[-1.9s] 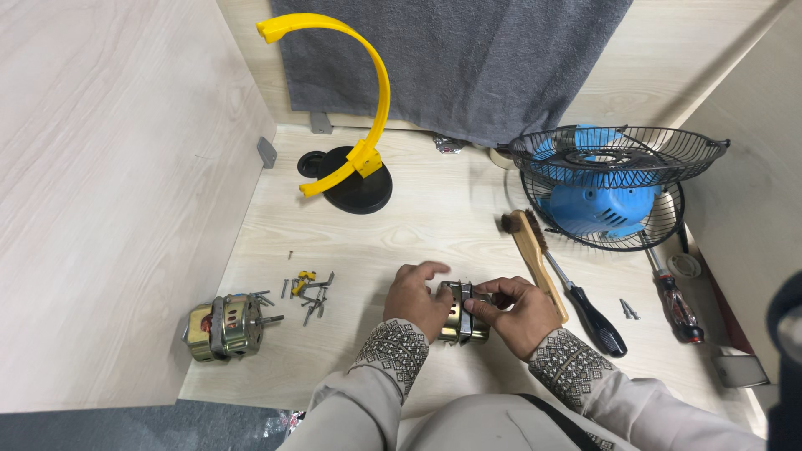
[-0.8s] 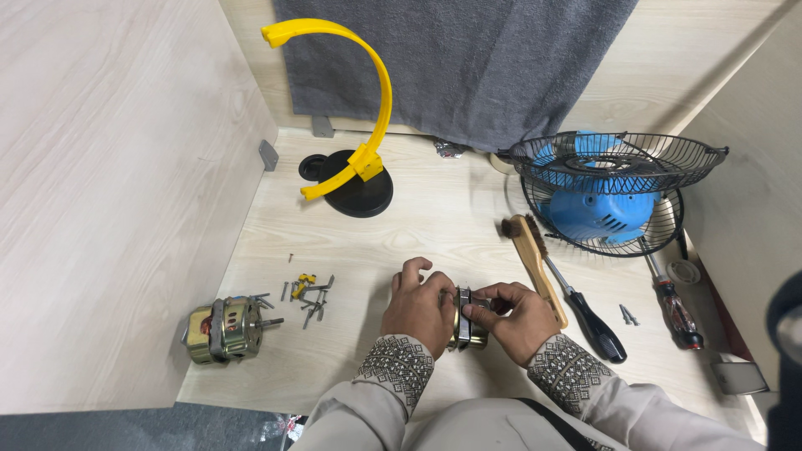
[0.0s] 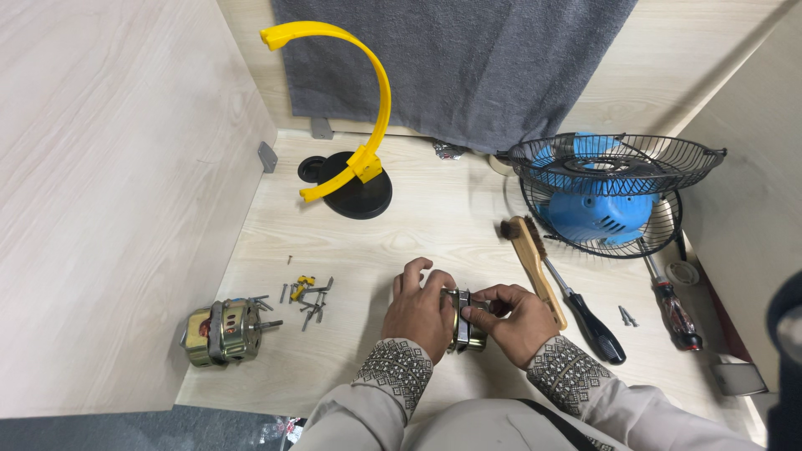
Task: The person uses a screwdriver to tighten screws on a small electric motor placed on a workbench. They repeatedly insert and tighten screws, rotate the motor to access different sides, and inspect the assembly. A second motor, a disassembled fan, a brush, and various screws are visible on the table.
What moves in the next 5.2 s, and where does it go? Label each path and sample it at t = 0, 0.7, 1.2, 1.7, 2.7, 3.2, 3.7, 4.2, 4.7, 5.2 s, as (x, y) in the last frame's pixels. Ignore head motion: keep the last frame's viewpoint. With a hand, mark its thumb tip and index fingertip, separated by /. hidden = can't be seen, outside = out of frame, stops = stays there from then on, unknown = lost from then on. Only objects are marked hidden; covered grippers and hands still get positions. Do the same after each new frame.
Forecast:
small metal electric motor: (461, 321) (463, 321) (463, 320) (462, 322) (463, 315) (467, 315) (464, 313) (460, 309) (451, 295) (448, 292)
black-handled screwdriver: (581, 312) (581, 312) (581, 312) (581, 312) (581, 312) (578, 307) (610, 323) (548, 330) (531, 330) (524, 326)
left hand: (448, 302)/(448, 289) (448, 303)/(451, 295) (447, 302)/(452, 294) (449, 299)/(455, 297) (479, 319)/(444, 278) (494, 334)/(445, 276) (481, 339)/(455, 286) (478, 329)/(456, 282) (465, 312)/(444, 269) (463, 308)/(443, 267)
right hand: (467, 316)/(477, 304) (467, 314)/(477, 304) (467, 315)/(476, 303) (467, 315)/(475, 305) (478, 319)/(479, 298) (583, 331)/(597, 307) (614, 347)/(610, 334) (553, 358)/(552, 341) (539, 357)/(537, 339) (534, 357)/(534, 331)

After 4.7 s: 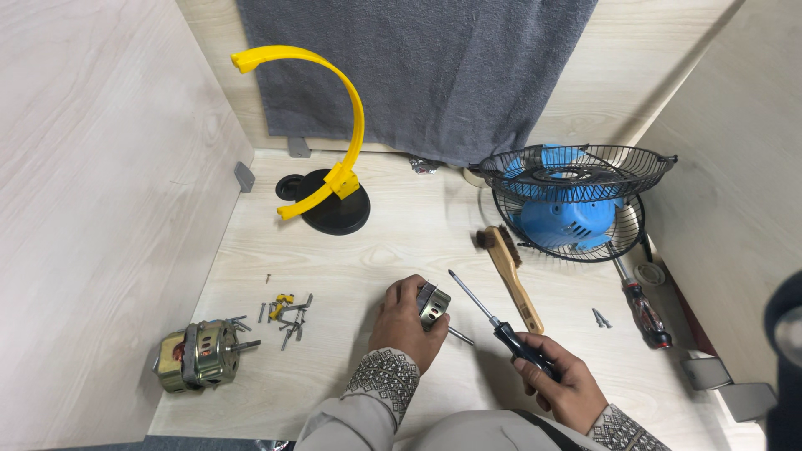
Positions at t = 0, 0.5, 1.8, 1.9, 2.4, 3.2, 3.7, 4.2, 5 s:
small metal electric motor: (429, 306) (425, 302) (425, 304) (425, 303) (424, 304) (422, 302) (420, 300) (419, 300) (416, 292)
black-handled screwdriver: (508, 336) (500, 332) (502, 333) (500, 337) (498, 341) (502, 331) (496, 328) (492, 335) (488, 322)
left hand: (443, 321)/(421, 280) (441, 318)/(420, 278) (440, 320)/(420, 280) (440, 319)/(419, 279) (437, 322)/(418, 280) (436, 321)/(414, 279) (436, 323)/(414, 279) (428, 320)/(411, 278) (431, 309)/(410, 272)
right hand: (517, 363)/(516, 345) (513, 363)/(512, 337) (520, 352)/(511, 322) (519, 351)/(507, 340) (517, 350)/(512, 358) (517, 341)/(517, 342) (505, 348)/(506, 333) (504, 338)/(497, 350) (503, 354)/(485, 307)

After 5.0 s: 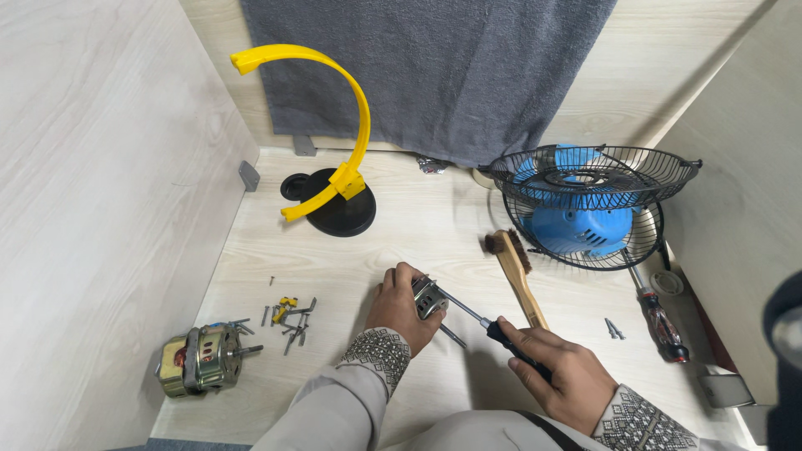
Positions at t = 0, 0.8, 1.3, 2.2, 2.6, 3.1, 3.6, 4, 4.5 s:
small metal electric motor: (425, 298) (418, 294) (415, 293) (412, 291) (410, 293) (412, 290) (429, 291) (439, 290) (445, 291)
black-handled screwdriver: (499, 333) (485, 328) (483, 323) (477, 321) (477, 324) (522, 331) (506, 320) (501, 313) (501, 313)
left hand: (440, 316)/(419, 278) (431, 312)/(414, 273) (428, 309)/(408, 270) (425, 308)/(405, 268) (424, 309)/(405, 268) (430, 302)/(402, 267) (446, 304)/(413, 269) (464, 305)/(420, 271) (469, 304)/(425, 272)
right hand: (513, 366)/(496, 316) (494, 339)/(485, 321) (496, 333)/(485, 317) (480, 340)/(474, 317) (485, 335)/(475, 318) (535, 356)/(523, 314) (524, 360)/(508, 306) (600, 337)/(605, 323) (616, 333)/(613, 324)

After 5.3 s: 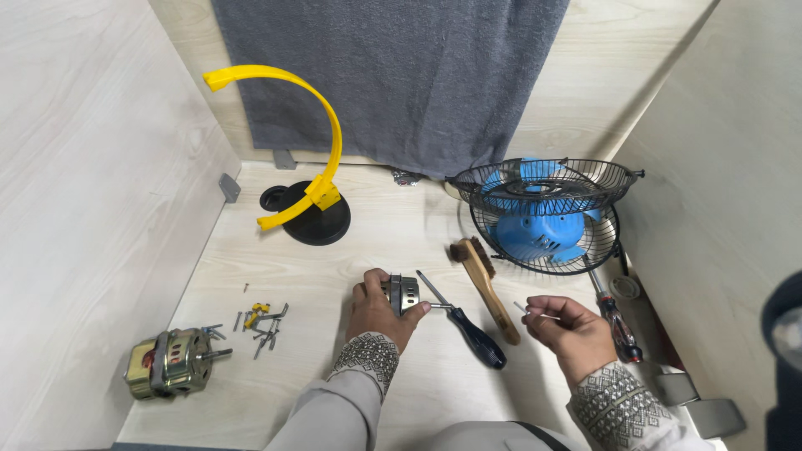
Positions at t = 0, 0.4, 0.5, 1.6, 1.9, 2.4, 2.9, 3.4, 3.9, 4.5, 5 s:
small metal electric motor: (400, 296) (374, 288) stops
long silver bolt with nut: (524, 309) (469, 318) (460, 318) (430, 310) (431, 310) (444, 316) (447, 318) stops
left hand: (429, 309)/(385, 276) (439, 301)/(429, 260) (449, 310)/(450, 292) (445, 318)/(443, 311) (445, 320)/(442, 313) (448, 315)/(443, 326) (450, 317)/(446, 324) (448, 317)/(444, 326) (448, 317)/(447, 326) stops
right hand: (535, 319)/(533, 305) (494, 325)/(491, 314) (488, 324)/(485, 310) (471, 317)/(465, 327) (470, 319)/(464, 327) (470, 330)/(465, 325) (472, 321)/(467, 336) (476, 316)/(469, 333) (476, 327)/(471, 326) (479, 321)/(472, 332) (481, 322)/(480, 328)

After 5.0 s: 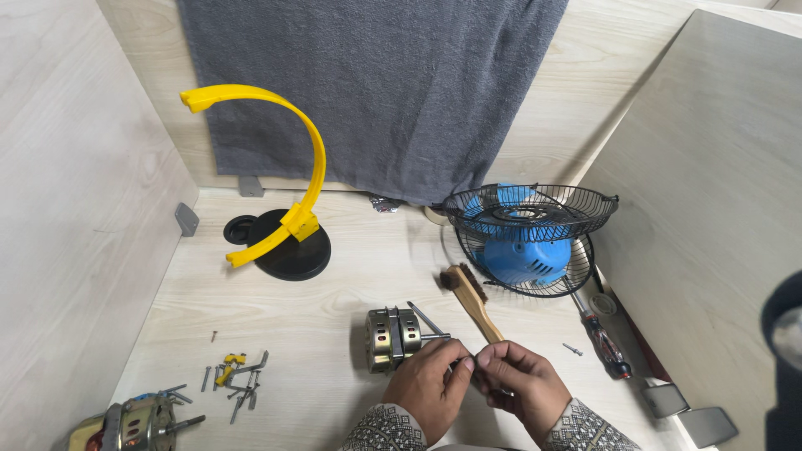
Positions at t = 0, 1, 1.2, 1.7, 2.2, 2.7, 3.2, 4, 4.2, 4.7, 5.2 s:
right hand: (488, 359)/(486, 365) (481, 368)/(479, 363) (486, 355)/(479, 370) (486, 356)/(480, 370) (485, 355)/(478, 371) (487, 355)/(481, 375) (486, 358)/(478, 378) (482, 370)/(483, 369) (487, 361)/(478, 381) stops

